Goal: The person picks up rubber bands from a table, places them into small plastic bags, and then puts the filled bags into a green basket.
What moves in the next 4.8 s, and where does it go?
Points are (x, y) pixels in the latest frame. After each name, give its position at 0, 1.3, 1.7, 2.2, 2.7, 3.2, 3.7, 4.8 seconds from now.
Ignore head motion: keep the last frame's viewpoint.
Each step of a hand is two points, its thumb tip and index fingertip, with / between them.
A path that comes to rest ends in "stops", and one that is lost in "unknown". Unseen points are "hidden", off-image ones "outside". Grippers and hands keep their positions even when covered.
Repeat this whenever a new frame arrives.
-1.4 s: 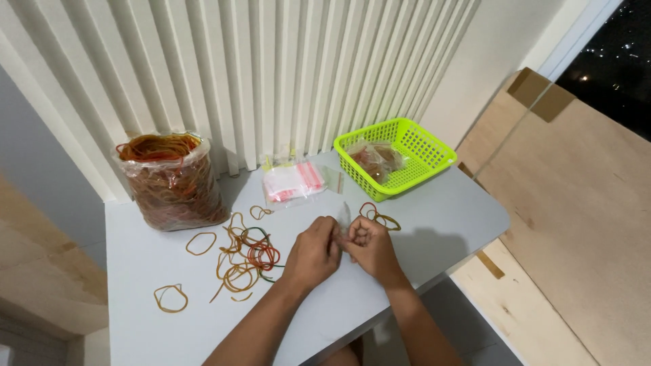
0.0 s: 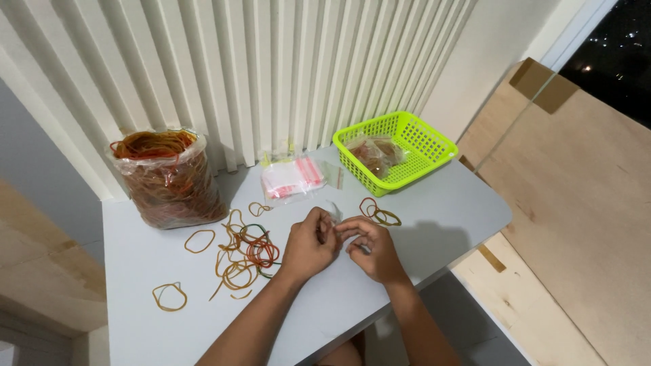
small clear zip bag: (334, 219) (345, 217) (341, 225) (356, 244) (348, 236) (349, 237) (349, 242) (348, 226)
brown rubber band: (388, 218) (388, 218) (388, 218) (388, 218) (388, 218) (396, 215) (369, 240) hidden
left hand: (330, 231)/(329, 228) (348, 250)/(358, 220) (352, 245)/(354, 223) (360, 254)/(365, 231) (350, 247)/(348, 217) (352, 250)/(352, 220) (353, 254)/(351, 225) (351, 248)/(351, 225)
right hand: (345, 247)/(338, 231) (355, 237)/(354, 230) (352, 237)/(350, 234) (359, 245)/(351, 237) (387, 221)/(390, 205) (400, 215)/(403, 217) (356, 241)/(355, 238) (345, 235)/(350, 219)

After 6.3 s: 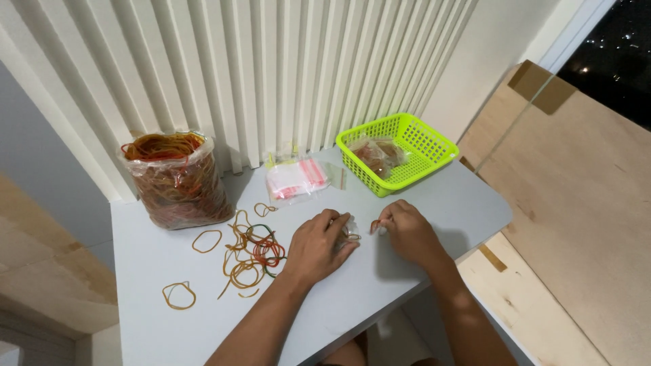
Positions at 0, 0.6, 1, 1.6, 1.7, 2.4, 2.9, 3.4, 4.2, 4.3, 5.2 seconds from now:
small clear zip bag: (350, 231) hidden hidden (348, 226) (347, 226) (344, 219) (349, 218) (358, 221) (354, 230) (353, 229) (342, 248)
left hand: (353, 243)/(347, 217) (350, 245)/(350, 220) (349, 243)/(351, 220) (341, 237)/(343, 232) (338, 237)/(340, 233) (344, 249)/(342, 242) (350, 245)/(349, 239) (355, 250)/(355, 245) (345, 231)/(348, 231) (341, 224)/(344, 229) (339, 220)/(337, 233)
right hand: (380, 219)/(385, 223) (347, 236)/(348, 232) (351, 233)/(350, 227) (349, 232)/(350, 232) (349, 234)/(349, 232) (351, 238)/(355, 231) (354, 238)/(358, 233) (362, 230)/(362, 231) (358, 231)/(353, 220) (356, 231)/(352, 221) (356, 230)/(350, 232)

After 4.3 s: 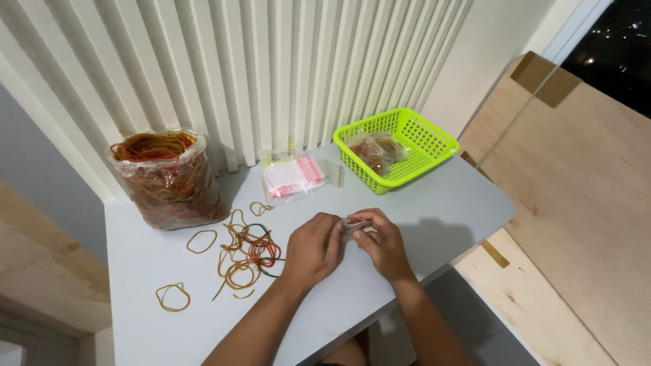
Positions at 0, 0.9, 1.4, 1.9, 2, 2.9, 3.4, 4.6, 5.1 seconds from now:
small clear zip bag: (351, 229) (340, 248) (338, 243) (343, 246) (343, 245) (340, 247) (338, 254) (343, 240) (350, 225)
right hand: (354, 231)/(349, 220) (354, 229)/(348, 232) (338, 246)/(341, 233) (352, 228)/(346, 238) (354, 227)/(348, 235) (352, 233)/(348, 236) (349, 237)/(347, 236) (355, 228)/(356, 228) (356, 227)/(357, 224)

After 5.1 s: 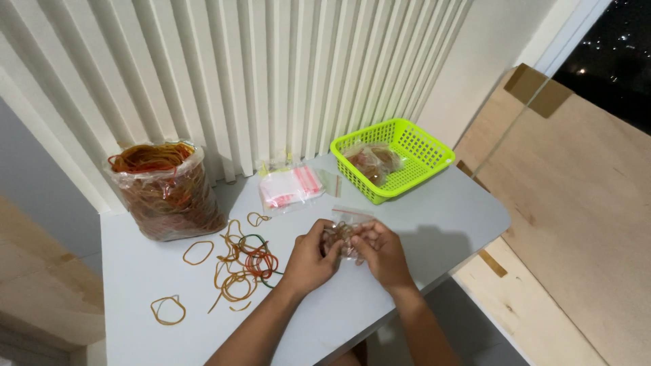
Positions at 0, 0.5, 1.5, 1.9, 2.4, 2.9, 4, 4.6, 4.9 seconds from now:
small clear zip bag: (348, 234) (409, 166) (376, 156) (385, 156) stops
handful of mixed rubber bands: hidden hidden hidden hidden hidden (173, 162) (232, 268) stops
left hand: (339, 240)/(337, 231) (334, 244)/(341, 235) (339, 249)/(346, 239) (344, 257)/(348, 251) (339, 265)/(329, 262) (337, 266)/(335, 253) (344, 261)/(343, 262) (343, 254)/(345, 254) (342, 253)/(343, 254)
right hand: (354, 236)/(355, 232) (419, 172)/(418, 166) (388, 152)/(383, 144) (294, 159)/(283, 156) (188, 157)/(169, 148) (181, 165)/(169, 159) (289, 198)/(284, 194) (335, 195)/(330, 189) (336, 196)/(337, 198)

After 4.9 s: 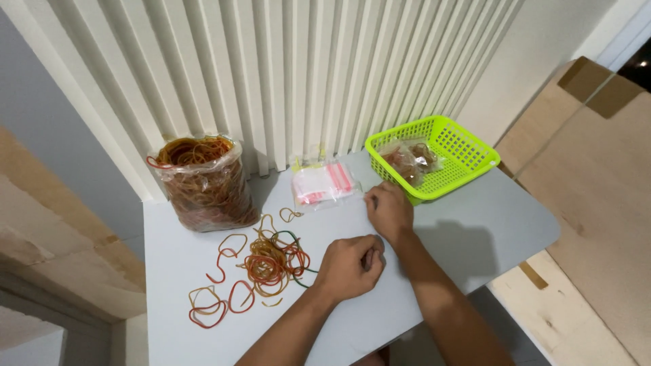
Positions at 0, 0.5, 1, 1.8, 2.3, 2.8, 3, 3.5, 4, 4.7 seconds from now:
small clear zip bag: (365, 188) (383, 224) (381, 220) (369, 223) (366, 230) (362, 232) (363, 230) (366, 229) (369, 228) (368, 238)
left hand: (375, 259)/(376, 260) (391, 276)/(388, 253) (370, 247)/(371, 246) (374, 244)/(373, 254) (377, 244)/(373, 263) (375, 246)/(374, 265) (374, 249)/(370, 269) (373, 247)/(368, 270) (370, 249)/(367, 272) (371, 258)/(360, 276)
right hand: (368, 197)/(369, 200) (386, 234)/(397, 219) (380, 248)/(386, 222) (369, 262)/(372, 243) (374, 255)/(373, 254) (380, 250)/(378, 251) (378, 257)/(377, 247) (378, 249)/(373, 252) (378, 250)/(374, 248) (385, 247)/(386, 246)

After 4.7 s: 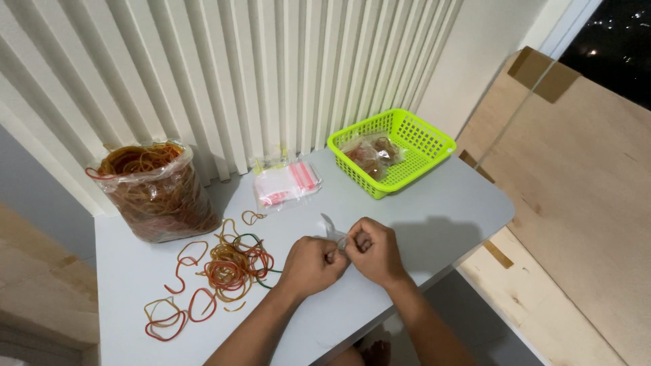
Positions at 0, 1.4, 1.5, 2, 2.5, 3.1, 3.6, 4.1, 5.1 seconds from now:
small clear zip bag: (332, 232) (345, 244) (346, 243) (350, 249) (350, 249) (349, 254) (346, 253) (347, 253) (343, 245)
small bunch of red and tan rubber bands: hidden hidden hidden hidden (234, 240) (347, 191) (369, 222) stops
small bunch of red and tan rubber bands: hidden hidden hidden hidden hidden hidden hidden (226, 274) (377, 214)
left hand: (336, 252)/(326, 270) (350, 254)/(349, 226) (350, 254)/(347, 226) (357, 261)/(351, 230) (359, 260)/(352, 231) (353, 265)/(354, 235) (351, 265)/(352, 234) (359, 266)/(354, 232) (348, 258)/(346, 226)
right hand: (350, 240)/(351, 239) (359, 236)/(353, 232) (364, 229)/(357, 222) (233, 279)/(233, 255) (226, 247)/(227, 245) (357, 187)/(355, 184) (381, 205)/(380, 197) (241, 281)/(235, 272) (374, 204)/(375, 201)

